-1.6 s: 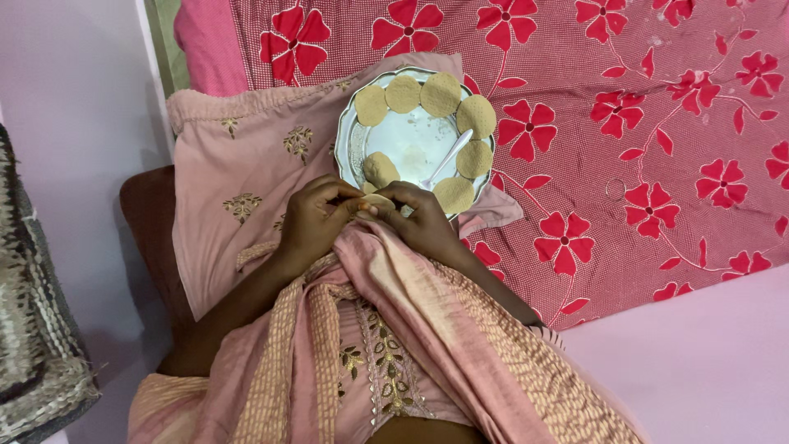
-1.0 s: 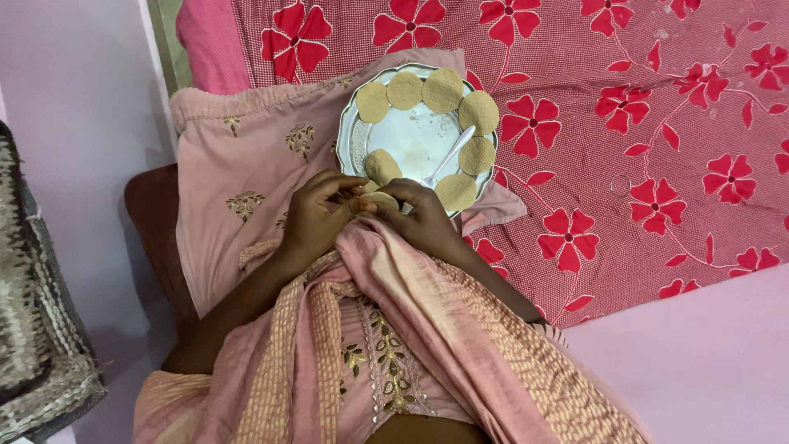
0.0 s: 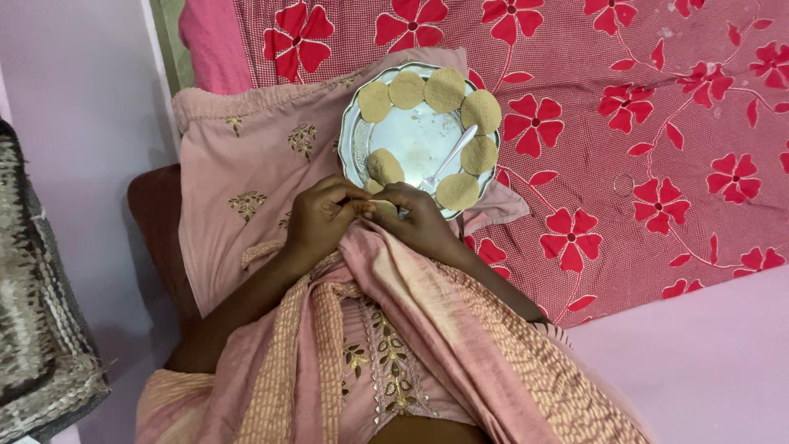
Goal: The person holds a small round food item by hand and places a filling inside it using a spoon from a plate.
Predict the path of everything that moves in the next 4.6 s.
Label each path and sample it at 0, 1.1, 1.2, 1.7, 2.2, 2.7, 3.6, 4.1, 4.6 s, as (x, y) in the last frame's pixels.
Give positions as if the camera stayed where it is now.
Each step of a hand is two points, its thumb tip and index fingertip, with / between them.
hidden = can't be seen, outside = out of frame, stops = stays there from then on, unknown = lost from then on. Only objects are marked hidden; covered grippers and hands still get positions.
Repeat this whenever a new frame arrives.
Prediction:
left hand: (365, 201)/(369, 197) (364, 197)/(365, 177) (365, 197)/(364, 185) (372, 203)/(367, 193) (367, 198)/(363, 190) (366, 199)/(362, 191) (365, 201)/(364, 193) (364, 200)/(359, 178) (361, 200)/(356, 176)

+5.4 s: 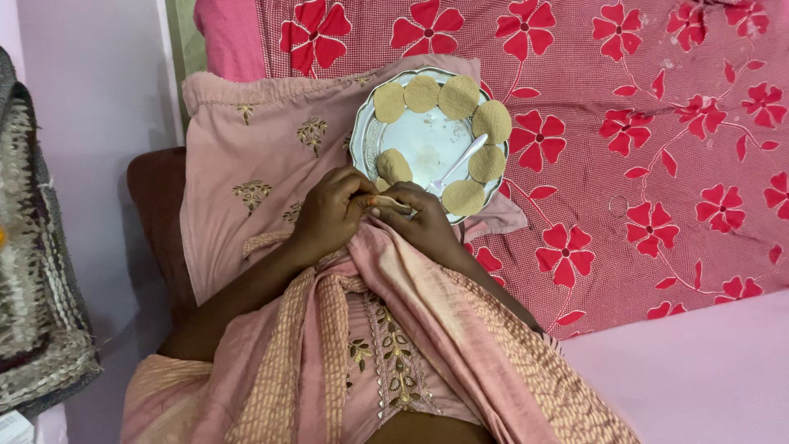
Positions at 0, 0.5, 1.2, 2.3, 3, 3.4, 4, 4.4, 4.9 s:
left hand: (372, 197)/(371, 193) (368, 196)/(370, 193) (372, 195)/(374, 174) (377, 199)/(370, 161) (370, 195)/(375, 181) (371, 195)/(377, 177) (367, 192)/(369, 185) (376, 200)/(377, 175) (375, 201)/(374, 174)
right hand: (377, 214)/(374, 200) (377, 214)/(375, 200) (383, 204)/(377, 195) (384, 205)/(379, 192) (380, 209)/(377, 200) (387, 201)/(384, 191) (383, 206)/(381, 195) (394, 198)/(394, 187) (396, 195)/(393, 189)

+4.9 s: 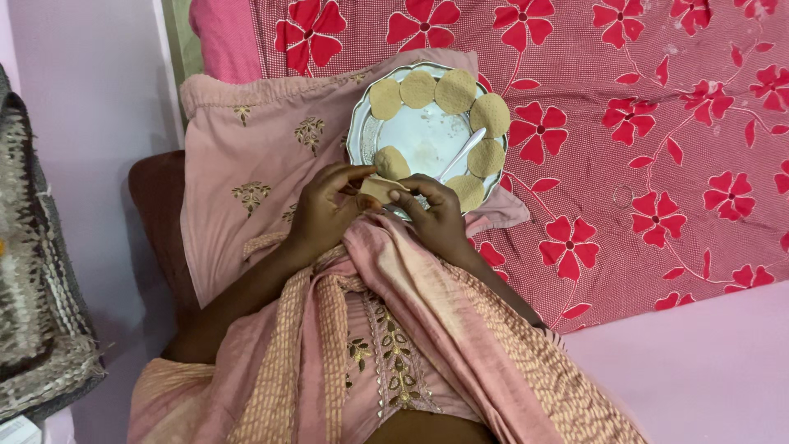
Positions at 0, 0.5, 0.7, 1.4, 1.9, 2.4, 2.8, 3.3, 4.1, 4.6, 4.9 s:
left hand: (373, 200)/(371, 173) (370, 193)/(370, 186) (374, 196)/(377, 185) (371, 194)/(372, 185) (378, 202)/(375, 182) (376, 197)/(374, 186) (377, 200)/(373, 182) (373, 198)/(374, 181) (375, 198)/(376, 183) (373, 196)/(368, 190) (373, 196)/(371, 189)

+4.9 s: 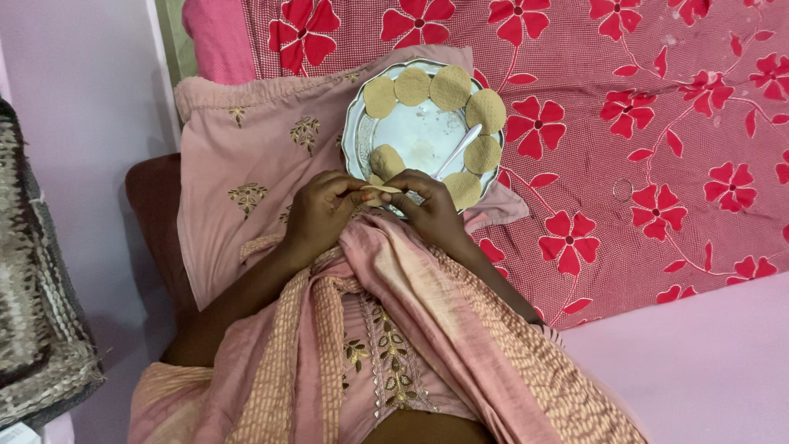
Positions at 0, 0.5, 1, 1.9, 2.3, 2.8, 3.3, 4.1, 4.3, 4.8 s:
small tan dough disc: (380, 190) (380, 191) (379, 196) (371, 193) (369, 192) (361, 196) (366, 194) (374, 188) stops
left hand: (368, 195)/(366, 188) (369, 194)/(363, 185) (368, 196)/(362, 188) (368, 193)/(367, 187) (352, 191)/(362, 179) (344, 194)/(359, 170) (349, 197)/(360, 154) (364, 188)/(363, 187) (364, 187)/(365, 186) (358, 181)/(358, 179)
right hand: (386, 197)/(383, 190) (385, 197)/(385, 184) (382, 197)/(382, 189) (385, 199)/(379, 191) (383, 197)/(380, 192) (371, 210)/(371, 201) (379, 206)/(378, 193) (380, 192)/(378, 193) (386, 189)/(381, 177) (388, 192)/(382, 169)

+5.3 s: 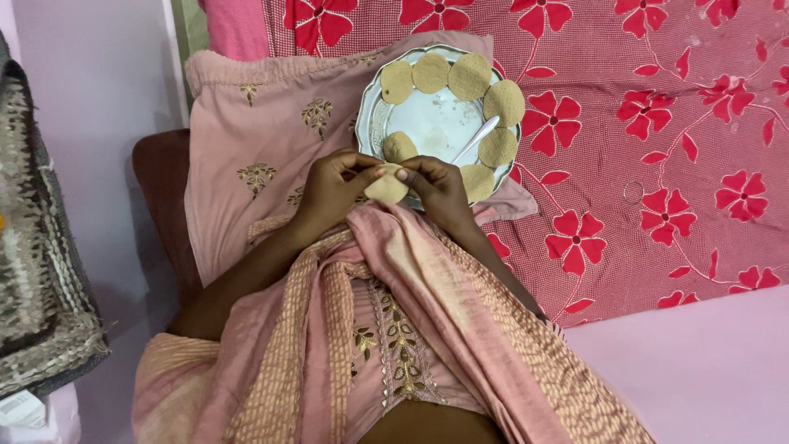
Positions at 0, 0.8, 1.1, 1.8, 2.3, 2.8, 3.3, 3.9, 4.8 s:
left hand: (380, 172)/(381, 166) (374, 171)/(374, 167) (378, 171)/(376, 156) (376, 174)/(372, 141) (367, 169)/(376, 161) (384, 183)/(388, 164) (377, 172)/(381, 166) (373, 175)/(385, 169) (375, 179)/(380, 142)
right hand: (401, 174)/(395, 170) (395, 174)/(388, 166) (393, 176)/(392, 166) (389, 188)/(384, 175) (380, 189)/(375, 176) (386, 193)/(379, 180) (388, 186)/(382, 180) (382, 190)/(375, 181) (385, 192)/(386, 183)

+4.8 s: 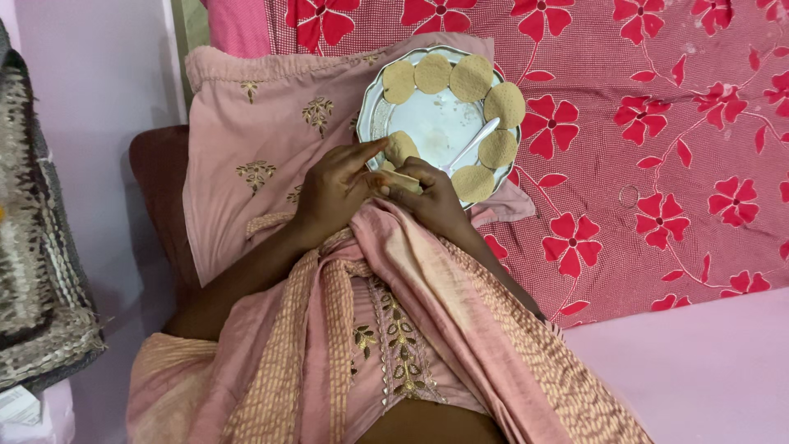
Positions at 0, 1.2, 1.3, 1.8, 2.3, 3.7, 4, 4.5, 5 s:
left hand: (377, 179)/(383, 141) (369, 176)/(375, 170) (373, 172)/(381, 160) (374, 176)/(374, 171) (380, 173)/(382, 161) (376, 160)/(382, 145) (378, 172)/(376, 166) (378, 175)/(381, 169) (384, 175)/(385, 151)

